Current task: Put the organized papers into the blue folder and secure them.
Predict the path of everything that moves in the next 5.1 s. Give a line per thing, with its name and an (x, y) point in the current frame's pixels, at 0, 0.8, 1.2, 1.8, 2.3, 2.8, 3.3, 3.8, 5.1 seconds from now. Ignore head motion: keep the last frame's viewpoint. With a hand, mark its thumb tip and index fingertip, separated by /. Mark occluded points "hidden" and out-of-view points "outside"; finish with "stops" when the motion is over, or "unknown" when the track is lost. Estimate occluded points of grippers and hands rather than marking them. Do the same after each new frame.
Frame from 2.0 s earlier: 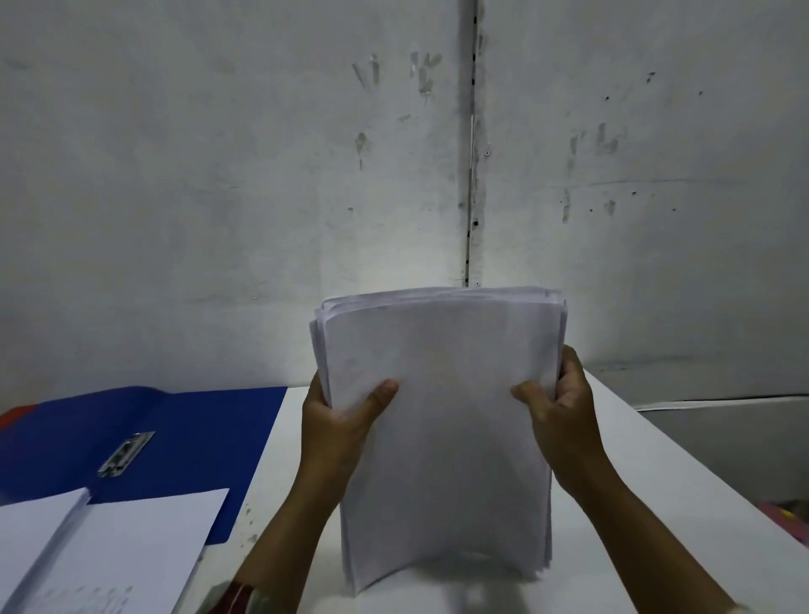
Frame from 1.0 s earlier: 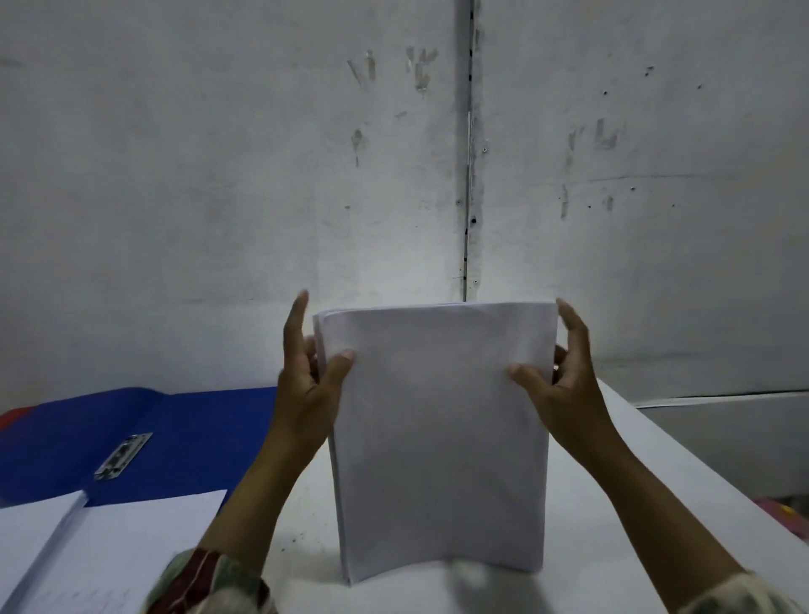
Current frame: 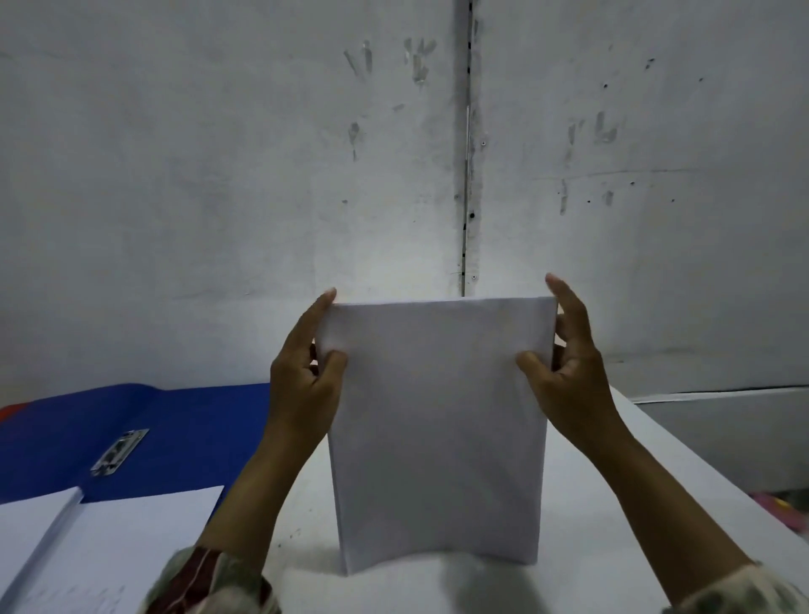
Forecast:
stack of blank white papers: (437, 428) (437, 439) (436, 434) (397, 565) (392, 570) (416, 575) (476, 592) (414, 595) (428, 594)
cover sheet with decorated title: (101, 563) (101, 563) (101, 563) (101, 563) outside outside (357, 597) (406, 595) (422, 590)
left hand: (343, 339)/(330, 283) (349, 458)/(359, 448) (355, 455)/(358, 441) (252, 556)/(262, 532) outside/(132, 604) (290, 516)/(291, 532) (440, 529)/(436, 547) (371, 511)/(376, 512) (341, 531)/(347, 512)
right hand: (512, 345)/(541, 273) (510, 462)/(502, 447) (499, 461)/(501, 435) (458, 534)/(445, 525) (442, 543)/(438, 544) (450, 547)/(446, 548) (476, 509)/(464, 510) (463, 553)/(457, 553) (479, 536)/(475, 532)

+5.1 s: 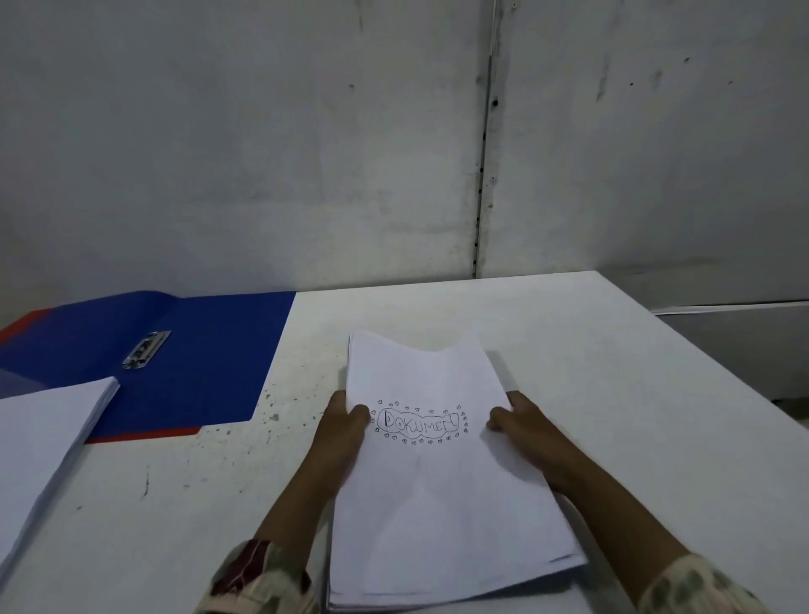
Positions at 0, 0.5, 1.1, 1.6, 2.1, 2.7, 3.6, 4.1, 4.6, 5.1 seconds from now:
stack of blank white papers: (440, 468) (490, 454) (586, 440) (599, 411) stops
cover sheet with decorated title: (436, 461) (488, 446) (582, 433) (607, 408) stops
blue clip folder: (139, 352) (139, 352) (139, 352) (139, 352) (139, 352) (140, 354) (155, 350) (242, 365) (311, 388) (311, 396)
left hand: (361, 412)/(365, 397) (419, 421)/(417, 393) (527, 410)/(520, 389) (452, 385)/(445, 367) (257, 416)/(237, 387) (238, 403)/(198, 388) (160, 399)/(149, 385) (172, 414)/(158, 406) (215, 423)/(200, 401) (408, 441)/(402, 407)
right hand: (491, 416)/(487, 413) (557, 408)/(559, 388) (660, 409)/(668, 394) (538, 391)/(537, 370) (339, 423)/(343, 396) (267, 415)/(267, 396) (262, 355)/(285, 326) (375, 374)/(390, 344) (480, 426)/(480, 406) (506, 423)/(515, 413)

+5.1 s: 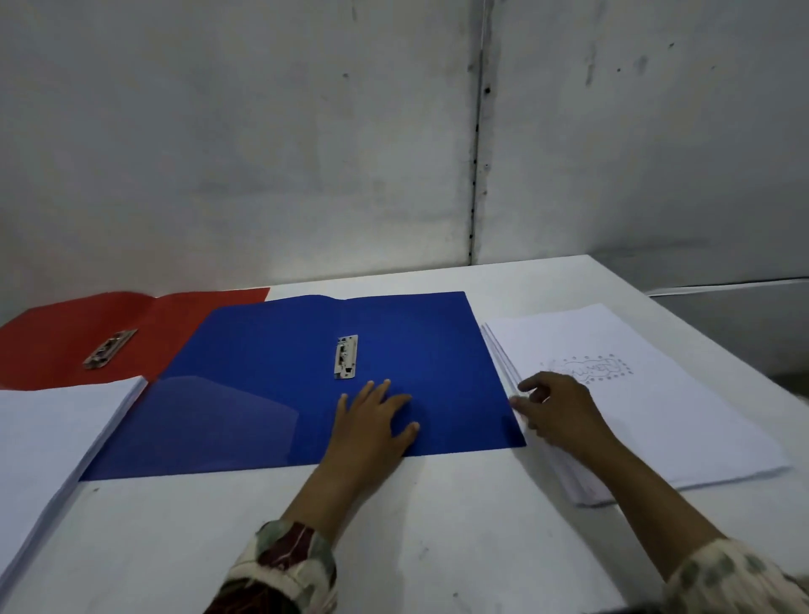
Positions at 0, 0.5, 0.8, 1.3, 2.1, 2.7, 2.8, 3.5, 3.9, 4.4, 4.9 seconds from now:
stack of blank white papers: (613, 392) (600, 405) (597, 408) (597, 411) (541, 370) (460, 357) (454, 359) (437, 349) (455, 353) (456, 375) (449, 379)
cover sheet with decorated title: (609, 387) (592, 400) (588, 405) (589, 406) (538, 367) (459, 355) (454, 359) (437, 349) (455, 352) (454, 371) (446, 375)
blue clip folder: (316, 377) (316, 377) (316, 377) (316, 377) (316, 377) (316, 377) (316, 377) (304, 375) (324, 386) (337, 395) (337, 395)
left hand: (415, 416)/(408, 386) (519, 404)/(511, 394) (517, 399)/(517, 403) (509, 395)/(521, 388) (342, 351)/(341, 361) (346, 372)/(330, 368) (348, 371)/(327, 366) (340, 311)/(337, 326) (336, 311)/(345, 324) (352, 322)/(361, 333) (357, 320)/(365, 329)
right hand: (509, 396)/(517, 387) (635, 378)/(688, 378) (635, 386)/(665, 404) (642, 387)/(672, 389) (593, 361)/(599, 366) (503, 347)/(502, 342) (498, 346)/(497, 343) (480, 329)/(480, 326) (497, 332)/(498, 328) (498, 348)/(497, 342) (487, 346)/(487, 342)

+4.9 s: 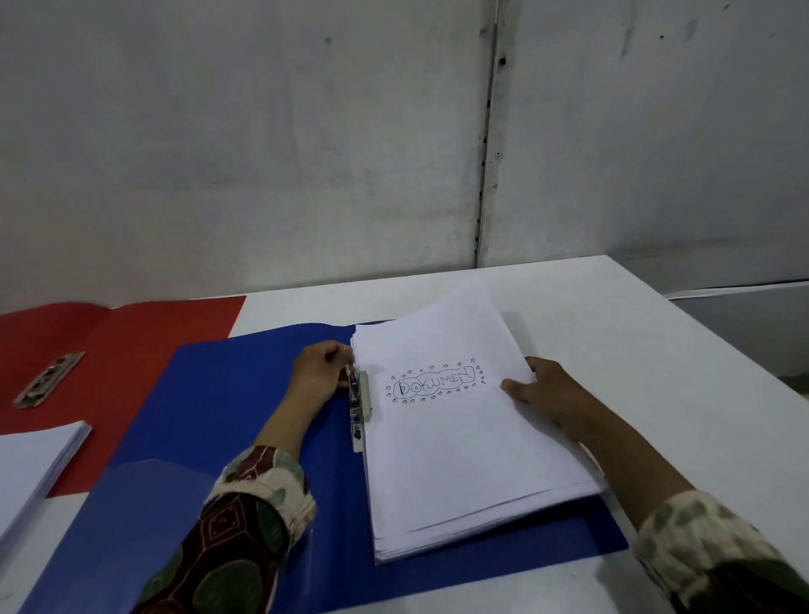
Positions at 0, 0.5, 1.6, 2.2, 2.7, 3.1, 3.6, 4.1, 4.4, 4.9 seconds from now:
stack of blank white papers: (455, 422) (454, 427) (452, 426) (460, 450) stops
cover sheet with decorated title: (451, 411) (451, 419) (449, 417) (456, 442) stops
blue clip folder: (319, 453) (319, 453) (319, 453) (319, 453) (319, 453) (319, 453) (313, 474) (315, 474) (298, 488) (330, 529)
left hand: (344, 347)/(353, 360) (359, 385)/(364, 383) (359, 475)/(358, 413) (344, 452)/(328, 417) (252, 528)/(232, 477) (136, 545)/(74, 519) (109, 530)/(54, 501) (77, 507)/(27, 499) (27, 489)/outside (242, 399)/(123, 293)
right hand: (500, 381)/(499, 372) (495, 376)/(502, 380) (496, 372)/(509, 376) (457, 422)/(460, 398) (261, 610)/(291, 493) outside/(230, 518) outside/(210, 533) (276, 581)/(254, 512) (250, 577)/(228, 511) (294, 463)/(282, 381)

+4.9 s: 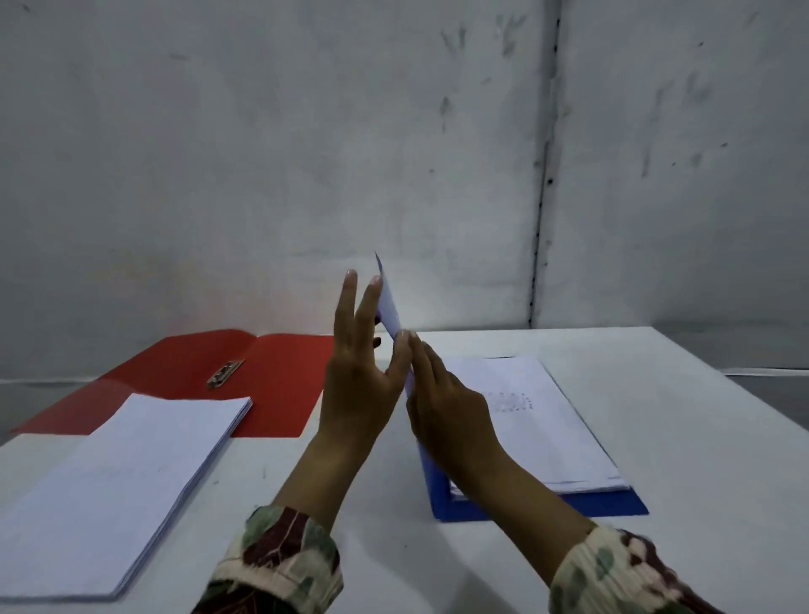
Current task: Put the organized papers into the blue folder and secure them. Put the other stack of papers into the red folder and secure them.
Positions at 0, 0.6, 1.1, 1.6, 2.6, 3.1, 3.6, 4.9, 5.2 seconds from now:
blue clip folder: (430, 424) (498, 360) (519, 417) (516, 424) (623, 380) (635, 365) (574, 369) stops
paper stack with plain "Dokumen" title: (107, 481) (107, 481) (107, 481) (107, 481) (107, 481) (107, 481) (107, 481) (128, 501) (167, 499)
left hand: (406, 329)/(378, 275) (507, 412)/(495, 374) (547, 473)/(529, 474) (471, 435)/(457, 415) (567, 406)/(558, 383) (580, 390)/(567, 367) (522, 430)/(520, 408) (81, 465)/(27, 478) (118, 465)/(65, 476)
right hand: (404, 403)/(411, 340) (540, 369)/(573, 312) (607, 437)/(623, 415) (582, 466)/(598, 461) (635, 428)/(652, 408) (657, 406)/(670, 394) (558, 450)/(565, 453) (168, 479)/(203, 444) (184, 480)/(228, 429)

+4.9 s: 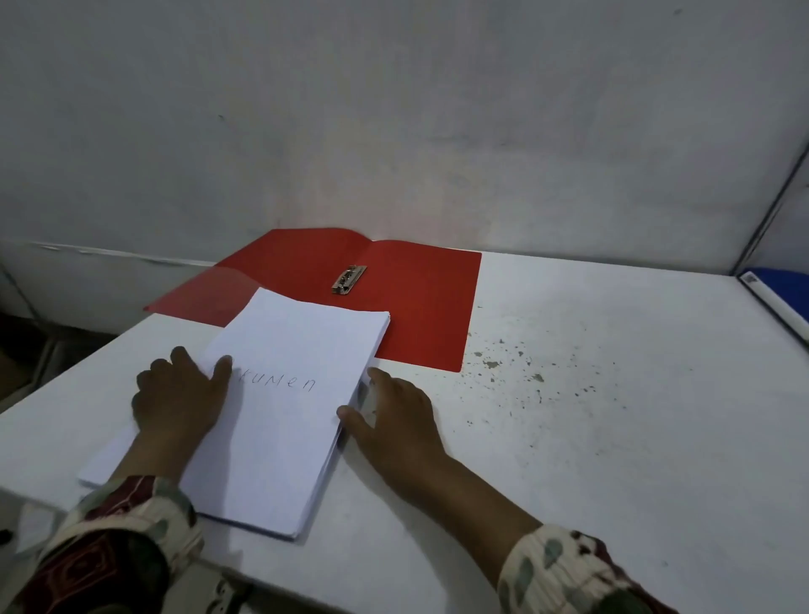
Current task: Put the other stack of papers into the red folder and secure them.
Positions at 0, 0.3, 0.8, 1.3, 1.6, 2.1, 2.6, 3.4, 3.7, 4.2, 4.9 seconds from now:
red clip folder: (329, 281) (329, 281) (329, 281) (329, 281) (329, 281) (329, 281) (335, 286) (445, 351) (514, 377) (536, 385) (536, 385)
paper stack with plain "Dokumen" title: (263, 399) (301, 403) (352, 407) (437, 400) (514, 397) (586, 408) (592, 406) (805, 406) outside outside (718, 427)
left hand: (227, 360)/(175, 363) (261, 366)/(209, 367) (303, 367)/(284, 345) (395, 361)/(381, 345) (457, 345)/(453, 363) (464, 365)/(417, 334) (421, 341)/(421, 317) (645, 456)/(645, 449) (759, 528)/(768, 517) (675, 464)/(649, 454) (546, 374)/(546, 379)
right hand: (334, 401)/(361, 363) (348, 404)/(388, 350) (399, 417)/(438, 357) (502, 378)/(507, 369) (604, 378)/(601, 362) (670, 383)/(666, 372) (675, 382)/(673, 372) outside outside outside outside

